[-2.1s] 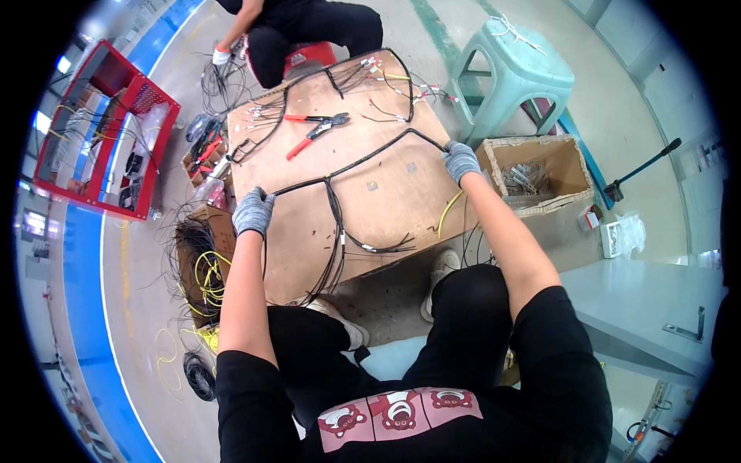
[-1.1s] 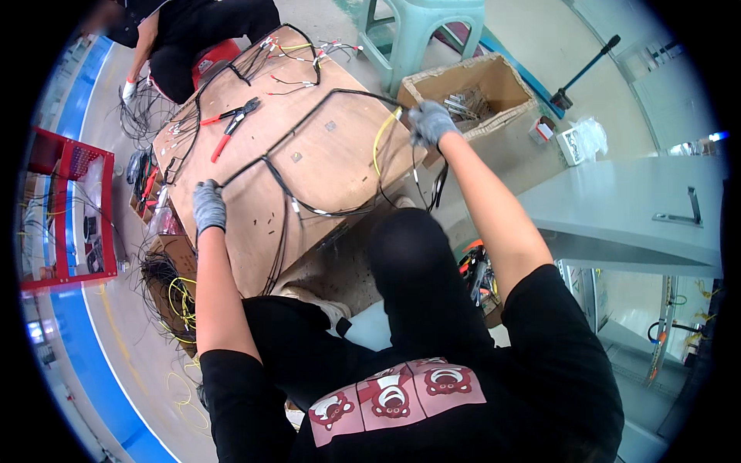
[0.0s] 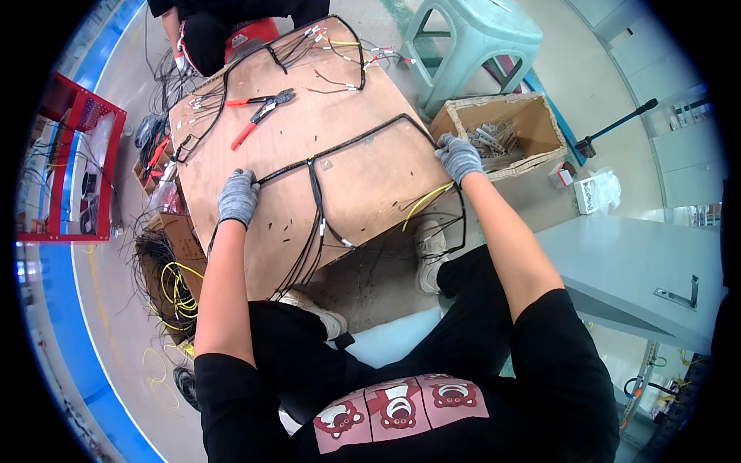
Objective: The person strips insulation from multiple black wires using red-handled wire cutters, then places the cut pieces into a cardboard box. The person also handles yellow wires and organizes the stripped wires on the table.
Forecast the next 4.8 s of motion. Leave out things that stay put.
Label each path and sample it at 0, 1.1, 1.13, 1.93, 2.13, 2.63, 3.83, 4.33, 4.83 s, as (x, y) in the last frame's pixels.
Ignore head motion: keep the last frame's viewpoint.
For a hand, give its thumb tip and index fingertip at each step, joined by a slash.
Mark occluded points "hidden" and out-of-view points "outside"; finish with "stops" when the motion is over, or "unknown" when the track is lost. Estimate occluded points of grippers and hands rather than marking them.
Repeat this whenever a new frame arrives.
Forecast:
left hand: (255, 185)/(250, 181) (336, 218)/(310, 213) (335, 220)/(310, 213) (325, 205)/(324, 197) (316, 207)/(315, 201) (321, 203)/(322, 203) (338, 211)/(336, 214) (342, 219)/(334, 212) (344, 211)/(334, 208)
right hand: (439, 152)/(440, 144) (364, 183)/(361, 161) (360, 193)/(357, 172) (321, 195)/(318, 200) (323, 192)/(322, 196) (324, 188)/(324, 192) (322, 192)/(324, 195) (328, 188)/(333, 191) (334, 182)/(334, 184)

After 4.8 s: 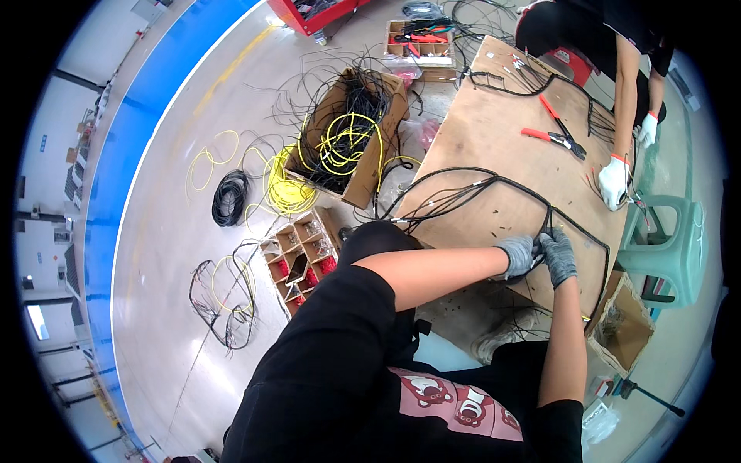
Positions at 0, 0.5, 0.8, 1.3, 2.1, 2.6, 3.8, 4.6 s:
black branched wire harness: (550, 207) (545, 201) (495, 178) (540, 195) (520, 185) (528, 183) (551, 206) (548, 205)
left hand: (534, 262)/(526, 250) (534, 277)/(534, 258) (535, 197)/(541, 189) (426, 182)/(422, 180) (369, 223)/(372, 219) (392, 210)/(390, 198) (397, 231)/(398, 236) (371, 227)/(367, 222)
right hand: (542, 235)/(540, 235) (548, 236)/(547, 233) (551, 244)/(552, 238) (552, 242)/(551, 241) (553, 239)/(552, 234) (550, 238)/(550, 238) (545, 232)/(545, 232) (551, 226)/(551, 225)

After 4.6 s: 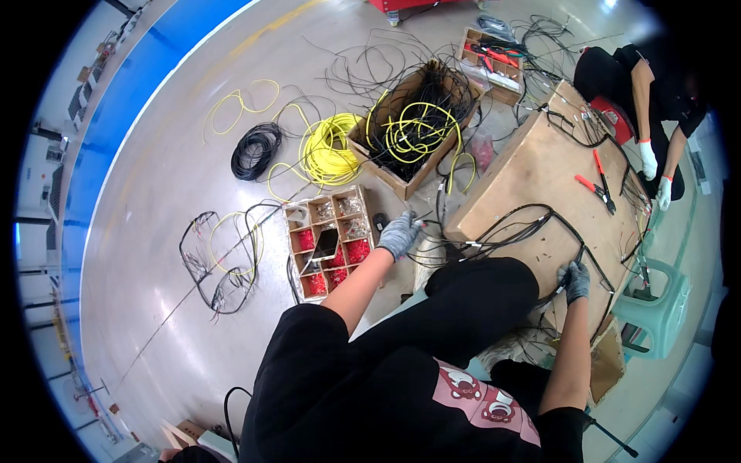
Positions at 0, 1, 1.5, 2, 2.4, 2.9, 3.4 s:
right hand: (571, 261)/(570, 260) (594, 320)/(603, 311) (569, 375)/(571, 372) (565, 378)/(569, 371) (545, 390)/(545, 385) (587, 376)/(584, 367) (624, 306)/(618, 303)

